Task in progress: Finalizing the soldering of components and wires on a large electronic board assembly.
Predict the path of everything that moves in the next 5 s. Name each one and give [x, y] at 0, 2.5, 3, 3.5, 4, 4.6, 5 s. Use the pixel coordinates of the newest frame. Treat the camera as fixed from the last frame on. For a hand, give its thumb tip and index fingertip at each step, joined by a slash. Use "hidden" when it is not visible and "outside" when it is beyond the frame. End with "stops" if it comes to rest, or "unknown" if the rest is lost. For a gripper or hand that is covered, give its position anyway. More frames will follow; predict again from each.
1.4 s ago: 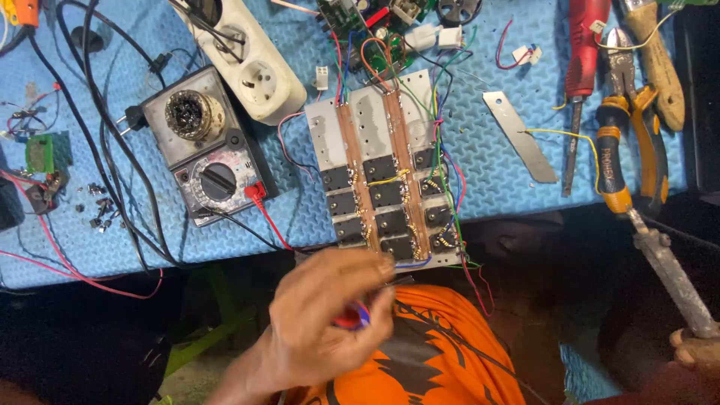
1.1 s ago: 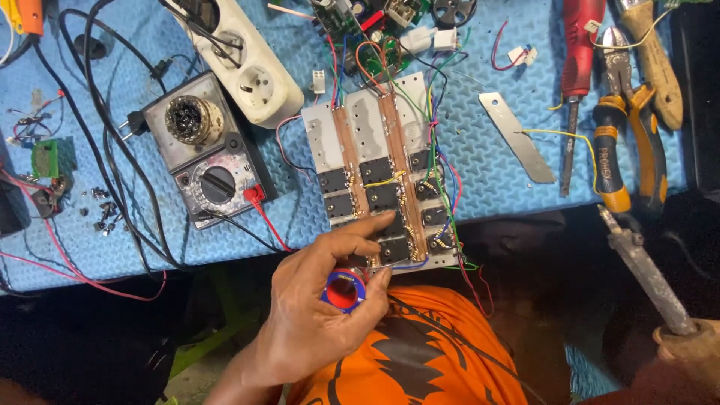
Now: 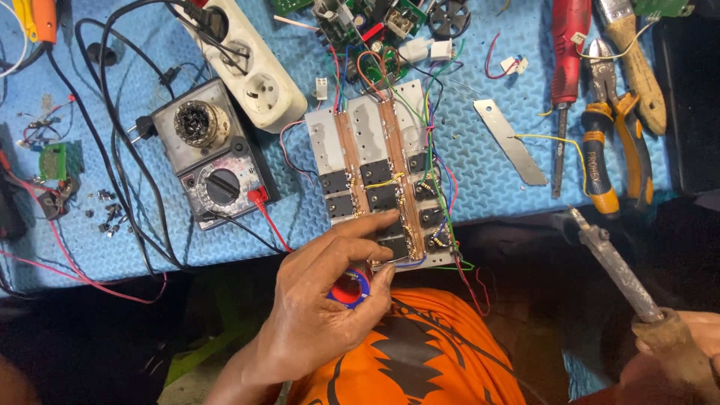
small blue and red solder spool: [348, 288] [115, 298] [21, 234] hidden hidden hidden hidden
steel snap-off cutter blade: [510, 142] [510, 142] [510, 142] [510, 142] [510, 142] [504, 118] [497, 133]
left hand: [391, 268]/[386, 261] [122, 275]/[102, 261] [39, 218]/outside unknown

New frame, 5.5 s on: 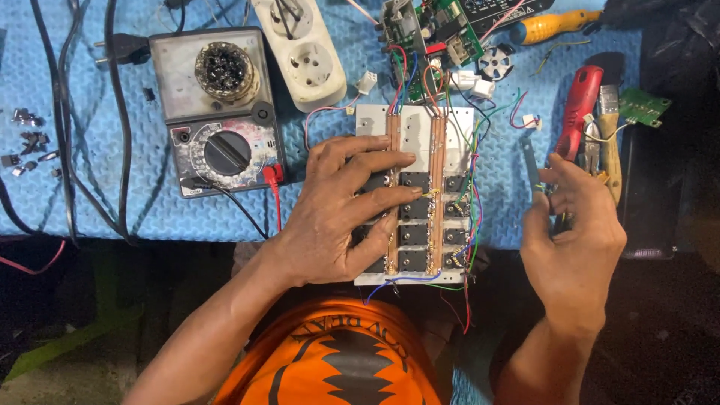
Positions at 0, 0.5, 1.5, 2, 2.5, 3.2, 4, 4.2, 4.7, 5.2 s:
steel snap-off cutter blade: [533, 175] [516, 186] [559, 175] [515, 207] [481, 202] [475, 203] [469, 200] [469, 199] [475, 195] [471, 188]
left hand: [390, 214]/[414, 196] [388, 210]/[413, 191] [371, 197]/[392, 168] [383, 212]/[406, 186] [389, 216]/[409, 193] [389, 218]/[410, 193] [387, 214]/[407, 192] [386, 214]/[408, 192] [387, 217]/[410, 193] [389, 220]/[410, 195]
right hand: [546, 199]/[553, 162] [540, 193]/[531, 168] [558, 195]/[572, 148] [516, 215]/[507, 168] [492, 216]/[470, 199] [487, 215]/[454, 196] [486, 210]/[451, 198] [485, 208]/[451, 196] [498, 193]/[452, 198] [492, 189]/[454, 198]

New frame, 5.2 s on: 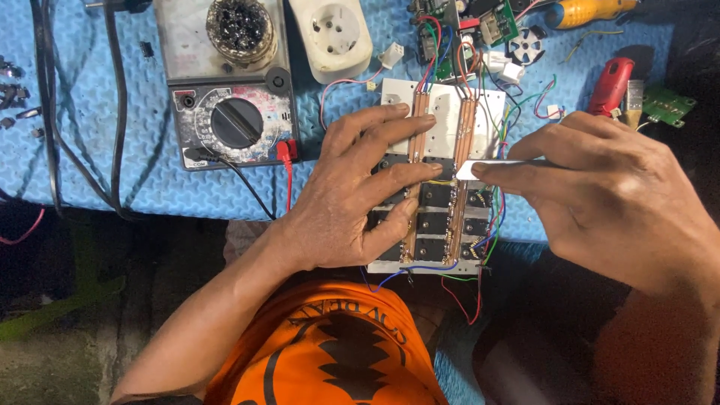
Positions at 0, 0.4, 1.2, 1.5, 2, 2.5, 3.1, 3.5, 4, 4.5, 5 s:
left hand: [409, 197]/[436, 171] [409, 196]/[434, 172] [408, 195]/[435, 171] [412, 207]/[437, 187] [418, 213]/[436, 193] [421, 219]/[437, 194] [422, 217]/[435, 195] [422, 217]/[436, 195] [421, 217]/[441, 193] [421, 215]/[440, 191] [424, 210]/[443, 191]
right hand: [520, 170]/[480, 178] [511, 168]/[476, 173] [520, 157]/[481, 176] [523, 152]/[475, 170] [504, 170]/[472, 168] [503, 163]/[494, 141] [490, 165]/[474, 156] [491, 169]/[473, 157] [489, 175]/[481, 160] [503, 170]/[485, 161] [497, 170]/[480, 160]

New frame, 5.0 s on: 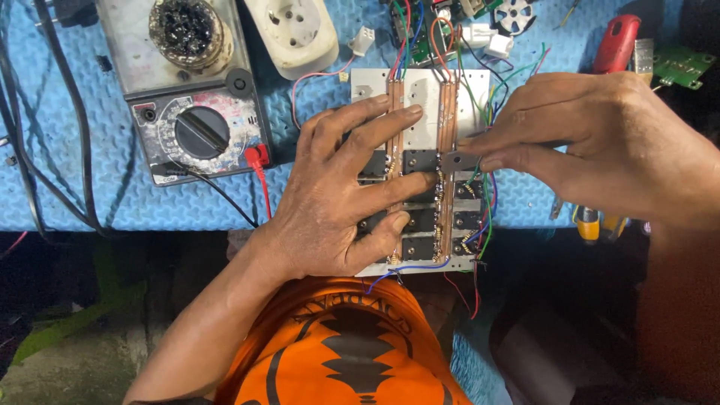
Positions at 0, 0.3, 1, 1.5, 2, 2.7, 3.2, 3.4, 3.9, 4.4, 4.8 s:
steel snap-off cutter blade: [486, 159] [499, 150] [494, 152] [493, 149] [492, 151] [494, 148] [490, 152] [492, 151] [514, 188] [532, 217] [583, 267]
left hand: [404, 211]/[427, 186] [404, 214]/[429, 185] [404, 214]/[427, 187] [405, 214]/[428, 187] [404, 213]/[426, 187] [403, 213]/[426, 188] [402, 211]/[427, 188] [404, 212]/[429, 188] [397, 192]/[416, 165] [406, 236]/[425, 193] [412, 237]/[422, 193]
right hand: [486, 158]/[466, 149] [496, 151]/[477, 140] [486, 152]/[468, 139] [485, 149]/[469, 140] [481, 154]/[470, 142] [481, 156]/[461, 140] [481, 160]/[462, 145] [483, 164]/[465, 148] [621, 291]/[647, 256] [535, 217]/[551, 219] [553, 257]/[570, 251]

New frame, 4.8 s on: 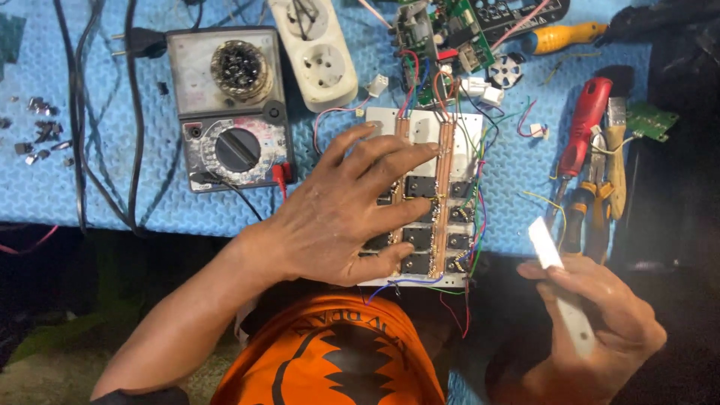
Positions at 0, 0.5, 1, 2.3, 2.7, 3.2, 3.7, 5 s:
steel snap-off cutter blade: [561, 287] [531, 238] [511, 191] [491, 183] [492, 183] [492, 185] [478, 184] [492, 180]
left hand: [411, 246]/[421, 211] [412, 228]/[432, 205] [418, 234]/[429, 201] [415, 253]/[426, 201] [415, 250]/[425, 201] [416, 250]/[426, 201] [417, 247]/[425, 203] [414, 243]/[423, 204]
right hand: [535, 278]/[550, 271] [520, 251]/[519, 255] [527, 196]/[483, 192] [513, 180]/[467, 185] [514, 181]/[466, 184] [518, 185]/[467, 185] [488, 187]/[466, 176] [503, 164]/[487, 179]

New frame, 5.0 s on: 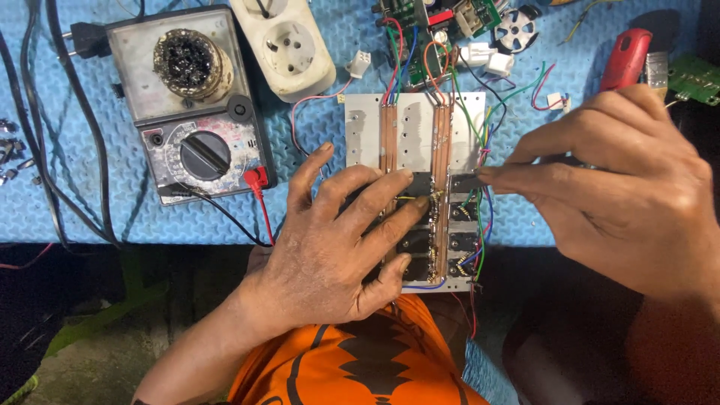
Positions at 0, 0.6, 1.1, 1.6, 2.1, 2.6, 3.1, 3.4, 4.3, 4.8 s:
steel snap-off cutter blade: [495, 179] [558, 185] [569, 166] [558, 166] [540, 159] [539, 150] stops
left hand: [405, 257]/[416, 209] [248, 397]/[254, 374] unknown
right hand: [508, 159]/[489, 179] [571, 183]/[566, 181] [572, 169]/[570, 165] [559, 169]/[560, 168] [547, 159]/[548, 154] [545, 152]/[543, 149] [549, 156]/[550, 153] stops

